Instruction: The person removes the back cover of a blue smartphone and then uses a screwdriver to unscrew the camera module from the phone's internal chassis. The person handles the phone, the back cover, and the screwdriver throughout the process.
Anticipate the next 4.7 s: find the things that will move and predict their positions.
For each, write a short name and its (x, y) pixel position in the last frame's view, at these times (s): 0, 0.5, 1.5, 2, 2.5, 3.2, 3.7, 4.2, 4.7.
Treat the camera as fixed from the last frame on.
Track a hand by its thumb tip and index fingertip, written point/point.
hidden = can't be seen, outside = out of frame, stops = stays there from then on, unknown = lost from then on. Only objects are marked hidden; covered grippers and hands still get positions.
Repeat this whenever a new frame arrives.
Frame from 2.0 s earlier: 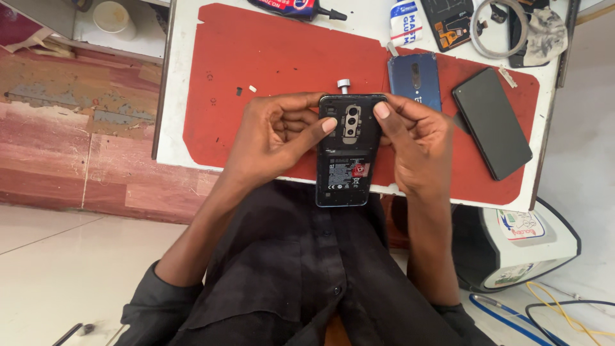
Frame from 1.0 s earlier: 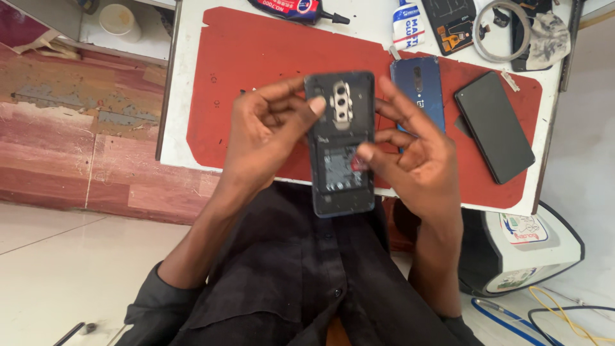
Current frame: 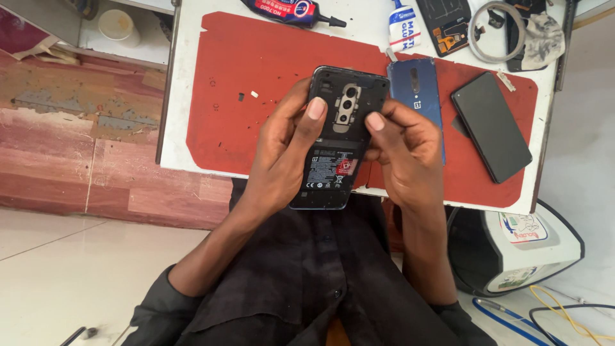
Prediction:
black smartphone with exposed battery and cameras: (336, 140) (347, 143) (350, 143) (351, 131) (353, 130) (355, 133) (350, 126) (352, 121) (346, 111)
left hand: (316, 104)/(338, 81) (328, 120)/(339, 90) (336, 128)/(349, 94) (369, 112)/(363, 91) (367, 115)/(360, 92) (342, 104)/(357, 84) (326, 83)/(343, 52) (333, 96)/(338, 64) (328, 97)/(322, 46)
right hand: (375, 118)/(360, 113) (411, 114)/(389, 104) (396, 105)/(385, 91) (402, 107)/(402, 92) (408, 104)/(409, 84) (368, 96)/(380, 87) (365, 82)/(377, 58) (349, 82)/(377, 54) (342, 96)/(374, 35)

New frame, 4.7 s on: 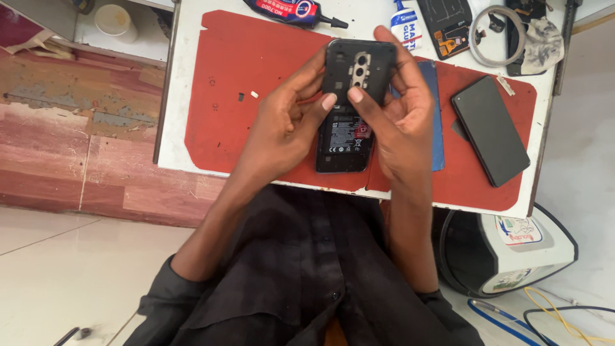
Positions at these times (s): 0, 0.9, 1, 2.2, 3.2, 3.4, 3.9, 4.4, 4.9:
black smartphone with exposed battery and cameras: (353, 108) (280, 103) (309, 104) (328, 119) stops
silver precision screwdriver: hidden (364, 113) (389, 104) (397, 110) (346, 93) (332, 93) (329, 93) (315, 97) (300, 105)
left hand: (334, 94)/(329, 43) (271, 90)/(245, 43) (300, 97)/(268, 44) (289, 83)/(291, 55) (208, 56)/(212, 47) (210, 57)/(214, 48) (209, 57)/(213, 47) (214, 62)/(219, 53) (216, 61)/(218, 51)
right hand: (349, 93)/(381, 33) (360, 124)/(369, 112) (384, 115)/(380, 112) (370, 100)/(376, 98) (344, 94)/(344, 75) (329, 93)/(360, 50) (323, 88)/(345, 44) (317, 93)/(321, 54) (306, 104)/(305, 65)

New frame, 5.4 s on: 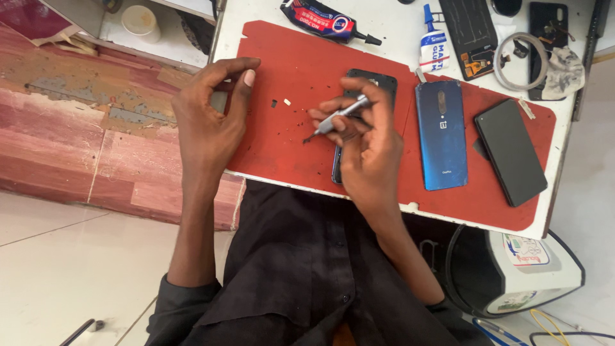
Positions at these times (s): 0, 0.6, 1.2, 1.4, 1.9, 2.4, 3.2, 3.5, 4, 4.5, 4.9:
silver precision screwdriver: (336, 118) (344, 95) (362, 94) (360, 94) (371, 93) (366, 94) (372, 94) (447, 106) (434, 115) (431, 113) (428, 113)
left hand: (251, 73)/(253, 61) (261, 78)/(264, 67) (317, 124)/(305, 82) (321, 111)/(312, 100) (319, 114)/(306, 103) (319, 116)/(310, 106) (319, 115)/(312, 104) (315, 115)/(313, 116) (350, 137)/(356, 112) stops
right hand: (344, 118)/(345, 79) (347, 87)/(358, 62) (369, 88)/(390, 62) (366, 89)/(389, 62) (381, 92)/(409, 59) (374, 92)/(403, 57) (382, 94)/(417, 51) (444, 107)/(501, 78) (428, 111)/(477, 87) (421, 110)/(472, 84) (418, 109)/(462, 80)

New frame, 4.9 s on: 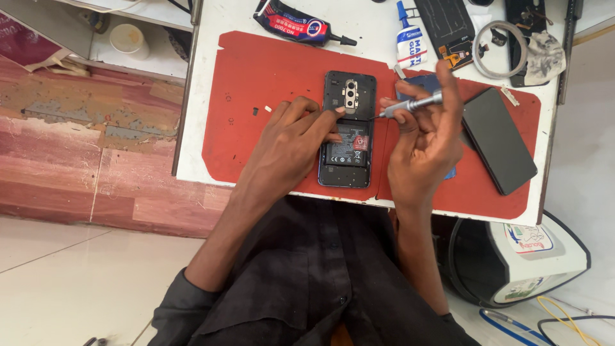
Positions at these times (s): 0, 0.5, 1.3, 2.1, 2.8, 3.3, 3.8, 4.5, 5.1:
silver precision screwdriver: (408, 106) (397, 103) (388, 109) (377, 110) (378, 108) (379, 108) (375, 97) stops
left hand: (336, 137)/(338, 110) (329, 134)/(332, 112) (331, 133)/(329, 127) (335, 137)/(327, 121) (333, 134)/(327, 124) (332, 135)/(329, 122) (307, 116)/(309, 111) (323, 130)/(324, 117) (322, 133)/(326, 115)
right hand: (398, 103)/(439, 71) (408, 108)/(413, 69) (390, 111)/(395, 74) (369, 118)/(415, 76) (372, 116)/(420, 72) (374, 114)/(421, 71) (360, 103)/(416, 61) (359, 105)/(414, 64) (360, 105)/(417, 67)

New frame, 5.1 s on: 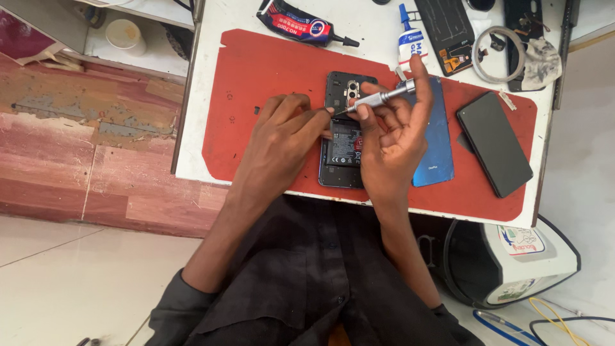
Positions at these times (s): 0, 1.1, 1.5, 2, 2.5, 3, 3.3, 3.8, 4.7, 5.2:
silver precision screwdriver: (375, 100) (346, 105) (342, 108) (365, 101) (373, 111) (373, 111) (377, 109) (385, 66) (381, 58) (382, 58)
left hand: (322, 133)/(326, 115) (312, 131)/(322, 105) (315, 131)/(320, 110) (330, 132)/(320, 122) (328, 131)/(320, 123) (330, 132)/(319, 124) (329, 130)/(320, 122) (326, 133)/(329, 95) (315, 131)/(327, 90) (310, 136)/(327, 91)
right hand: (360, 106)/(416, 70) (356, 106)/(350, 76) (355, 107)/(341, 74) (352, 107)/(387, 65) (356, 119)/(415, 79) (356, 119)/(414, 78) (361, 118)/(420, 77) (372, 74)/(428, 28) (367, 61)/(422, 25) (367, 61)/(422, 25)

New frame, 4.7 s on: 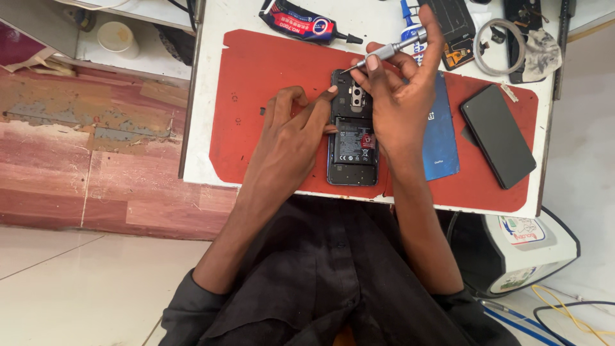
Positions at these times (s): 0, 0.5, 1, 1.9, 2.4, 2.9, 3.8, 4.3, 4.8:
silver precision screwdriver: (384, 53) (385, 53) (387, 50) (361, 51) (364, 52) (388, 61) (379, 99) (376, 98) (374, 99)
left hand: (318, 128)/(331, 87) (313, 134)/(331, 88) (321, 131)/(330, 88) (314, 134)/(329, 89) (333, 124)/(320, 113) (333, 124)/(326, 116) (332, 124)/(323, 118) stops
right hand: (370, 56)/(425, 18) (370, 56)/(426, 18) (369, 54)/(432, 7) (344, 61)/(363, 14) (357, 59)/(375, 14) (374, 66)/(433, 21) (373, 109)/(423, 65) (367, 106)/(412, 61) (364, 108)/(410, 57)

